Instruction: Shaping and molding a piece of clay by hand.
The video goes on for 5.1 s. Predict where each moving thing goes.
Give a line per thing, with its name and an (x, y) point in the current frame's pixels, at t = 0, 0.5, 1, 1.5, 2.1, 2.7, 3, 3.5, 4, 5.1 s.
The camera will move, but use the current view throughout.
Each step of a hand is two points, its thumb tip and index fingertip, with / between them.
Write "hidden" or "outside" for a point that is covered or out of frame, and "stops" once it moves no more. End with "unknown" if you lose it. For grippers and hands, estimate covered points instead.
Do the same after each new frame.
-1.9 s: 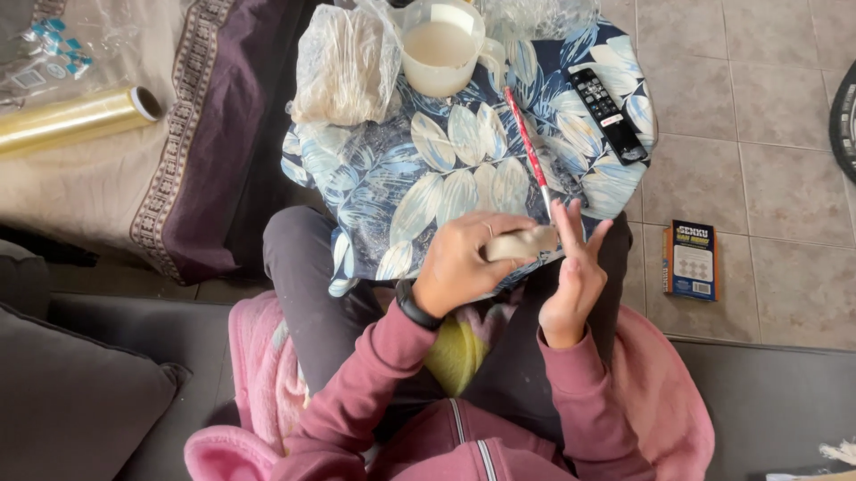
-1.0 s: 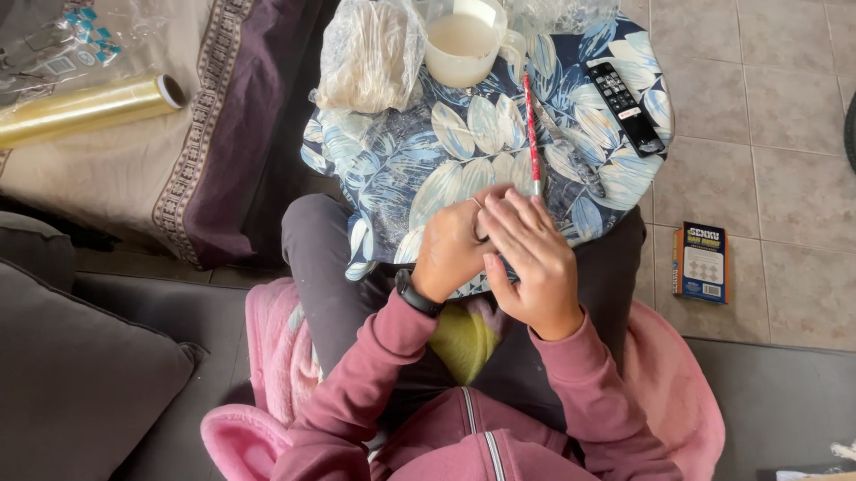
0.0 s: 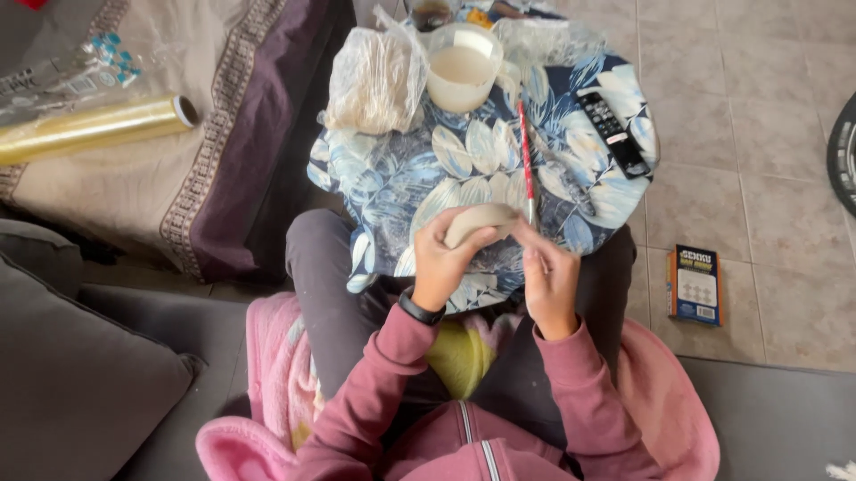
beige clay disc: (480, 224) (480, 238) (475, 277) (460, 215) (457, 208) (463, 208) (457, 214) (442, 218) (431, 217) (460, 216)
left hand: (494, 233)/(477, 208) (408, 218)/(451, 192) (405, 267)/(462, 235) (438, 181)/(433, 152) (477, 254)/(439, 186) (496, 244)/(416, 157) (459, 238)/(387, 158) (398, 248)/(382, 202) (375, 221)/(380, 183) (417, 175)/(449, 153)
right hand: (529, 247)/(515, 217) (546, 204)/(490, 164) (547, 252)/(487, 226) (486, 188)/(470, 167) (486, 213)/(468, 202) (486, 163)/(459, 162) (498, 147)/(477, 142) (435, 180)/(419, 198) (431, 230)/(424, 224) (479, 216)/(466, 196)

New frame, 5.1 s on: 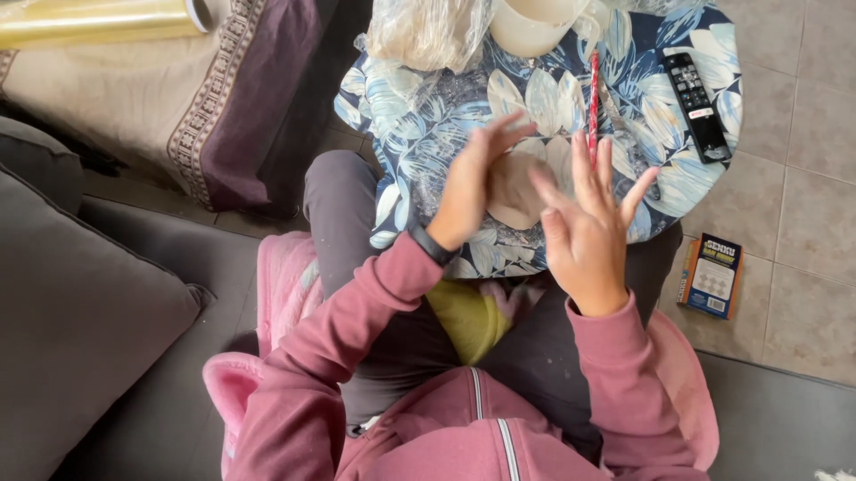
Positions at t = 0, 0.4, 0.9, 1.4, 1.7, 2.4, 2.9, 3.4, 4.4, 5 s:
beige clay disc: (519, 190) (522, 182) (526, 189) (517, 214) (522, 209) (514, 196) (524, 208) (546, 197) stops
left hand: (477, 131)/(514, 107) (477, 136)/(508, 99) (494, 204)/(507, 143) (471, 223)/(504, 162) (441, 206)/(491, 146) (496, 246)/(512, 196) (519, 270)/(516, 205) (531, 252)/(517, 207) (507, 233)/(511, 224) (512, 239)/(512, 221)
right hand: (547, 196)/(528, 165) (520, 198)/(506, 203) (581, 196)/(553, 161) (513, 237)/(477, 133) (535, 223)/(471, 124) (528, 249)/(521, 185) (518, 253)/(514, 208) (745, 123)/(734, 104) (719, 110)/(702, 95) (722, 104)/(698, 105)

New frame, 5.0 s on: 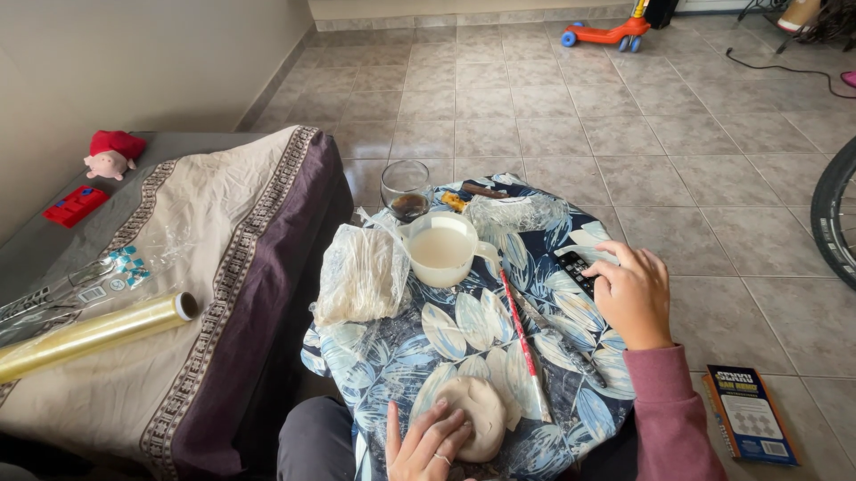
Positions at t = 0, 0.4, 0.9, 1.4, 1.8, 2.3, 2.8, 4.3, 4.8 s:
beige clay disc: (471, 418) (471, 418) (471, 418) (471, 418) (471, 418) (471, 418) (471, 418) (439, 416) (437, 422)
left hand: (474, 450)/(472, 427) (470, 445)/(472, 431) (482, 474)/(469, 428) (481, 474)/(470, 430) (481, 474)/(469, 429) (479, 472)/(470, 429) (481, 470)/(470, 429) (484, 457)/(406, 391) (479, 452)/(406, 393)
right hand: (605, 273)/(590, 277) (606, 274)/(587, 272) (607, 276)/(585, 271) (602, 274)/(587, 280) (603, 276)/(585, 275) (599, 275)/(584, 274) (589, 280)/(580, 275) (455, 415)/(448, 408) (462, 437)/(445, 436)

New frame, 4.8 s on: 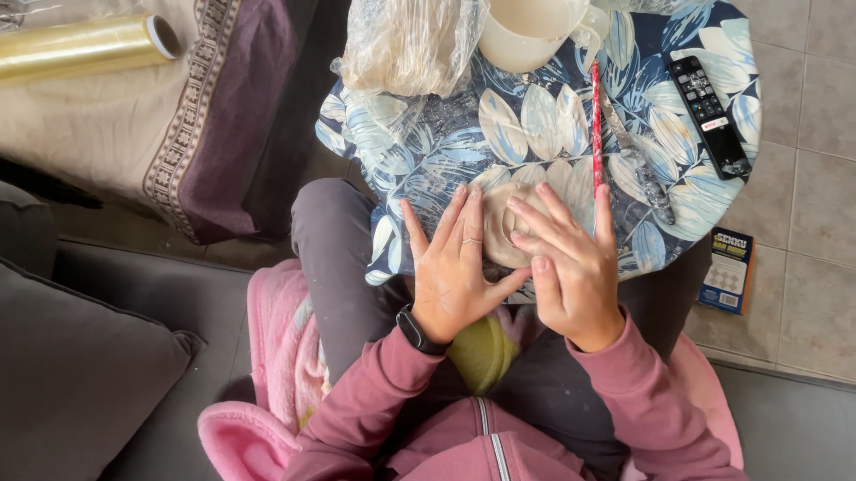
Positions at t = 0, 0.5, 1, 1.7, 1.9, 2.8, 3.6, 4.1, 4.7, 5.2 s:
beige clay disc: (514, 227) (517, 223) (514, 226) (519, 227) (513, 226) (506, 211) (513, 206) (513, 215) (520, 217) (516, 228)
left hand: (532, 265)/(476, 192) (536, 267)/(476, 193) (536, 268)/(480, 196) (553, 288)/(477, 183) (509, 225)/(503, 174) (507, 202)/(511, 171) (513, 206)/(493, 173) (509, 216)/(502, 179) (514, 250)/(505, 178) (508, 250)/(488, 211)
right hand: (538, 247)/(509, 244) (523, 218)/(527, 165) (502, 219)/(507, 178) (525, 219)/(544, 168) (514, 222)/(521, 183) (523, 223)/(533, 177) (531, 223)/(540, 183) (524, 228)/(551, 229) (531, 241)/(565, 194) (526, 248)/(553, 232)

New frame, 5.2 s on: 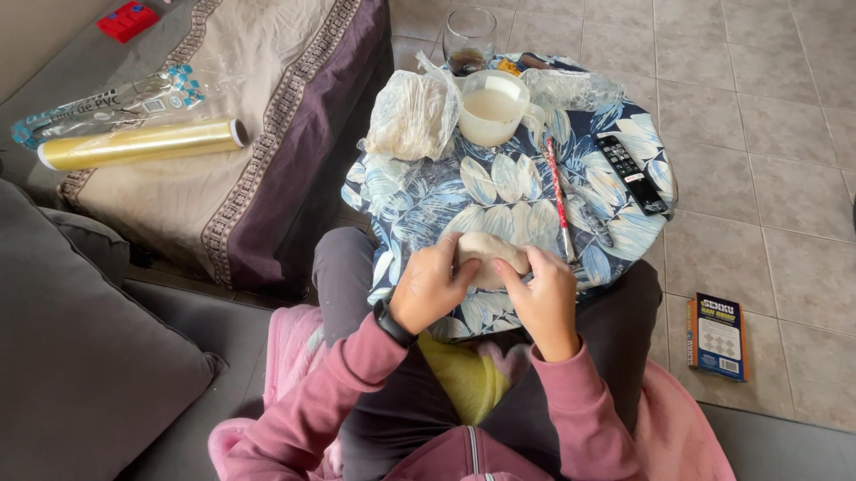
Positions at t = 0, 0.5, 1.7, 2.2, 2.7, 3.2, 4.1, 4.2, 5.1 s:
left hand: (478, 264)/(463, 238) (482, 259)/(464, 236) (487, 263)/(486, 228) (486, 265)/(485, 223) (496, 290)/(488, 252) (490, 275)/(489, 244) (499, 277)/(486, 246) (496, 273)/(484, 245) (477, 266)/(495, 255)
right hand: (492, 264)/(513, 254) (493, 250)/(520, 223) (482, 267)/(496, 239) (490, 270)/(506, 258) (498, 282)/(511, 228) (496, 276)/(497, 245) (494, 277)/(501, 248) (494, 281)/(500, 247) (521, 272)/(503, 256)

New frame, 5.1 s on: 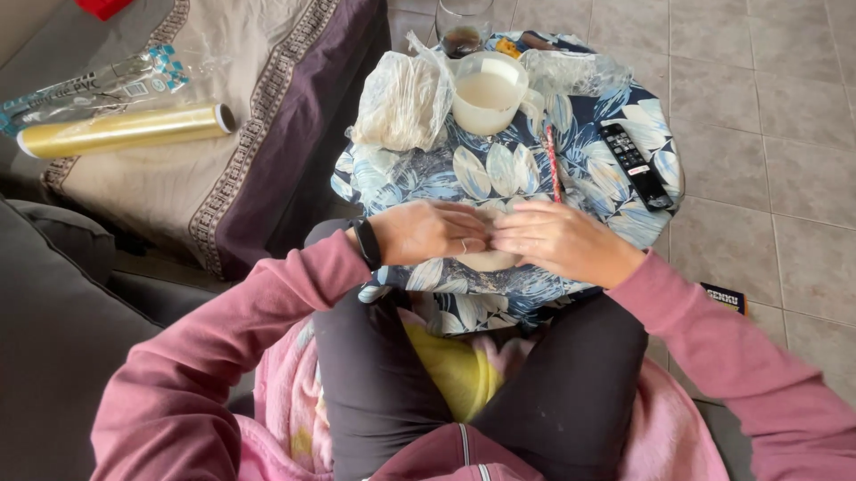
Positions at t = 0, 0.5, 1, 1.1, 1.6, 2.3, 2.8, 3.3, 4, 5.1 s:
beige clay disc: (490, 239) (490, 256) (490, 259) (490, 261) (489, 260) (480, 230) (483, 232) (480, 238) (484, 232) (475, 226)
left hand: (467, 251)/(487, 240) (452, 271)/(498, 229) (496, 308)/(488, 208) (492, 306)/(490, 217) (457, 236)/(469, 205) (430, 220)/(445, 182) (473, 236)/(473, 194) (466, 252)/(480, 206) (476, 242)/(473, 206) (444, 217)/(458, 176)
right hand: (513, 258)/(495, 241) (523, 290)/(507, 232) (463, 305)/(496, 220) (464, 300)/(493, 226) (530, 238)/(494, 223) (529, 208)/(530, 179) (485, 222)/(486, 204) (470, 241)/(484, 218) (475, 253)/(491, 204) (492, 230)/(489, 174)

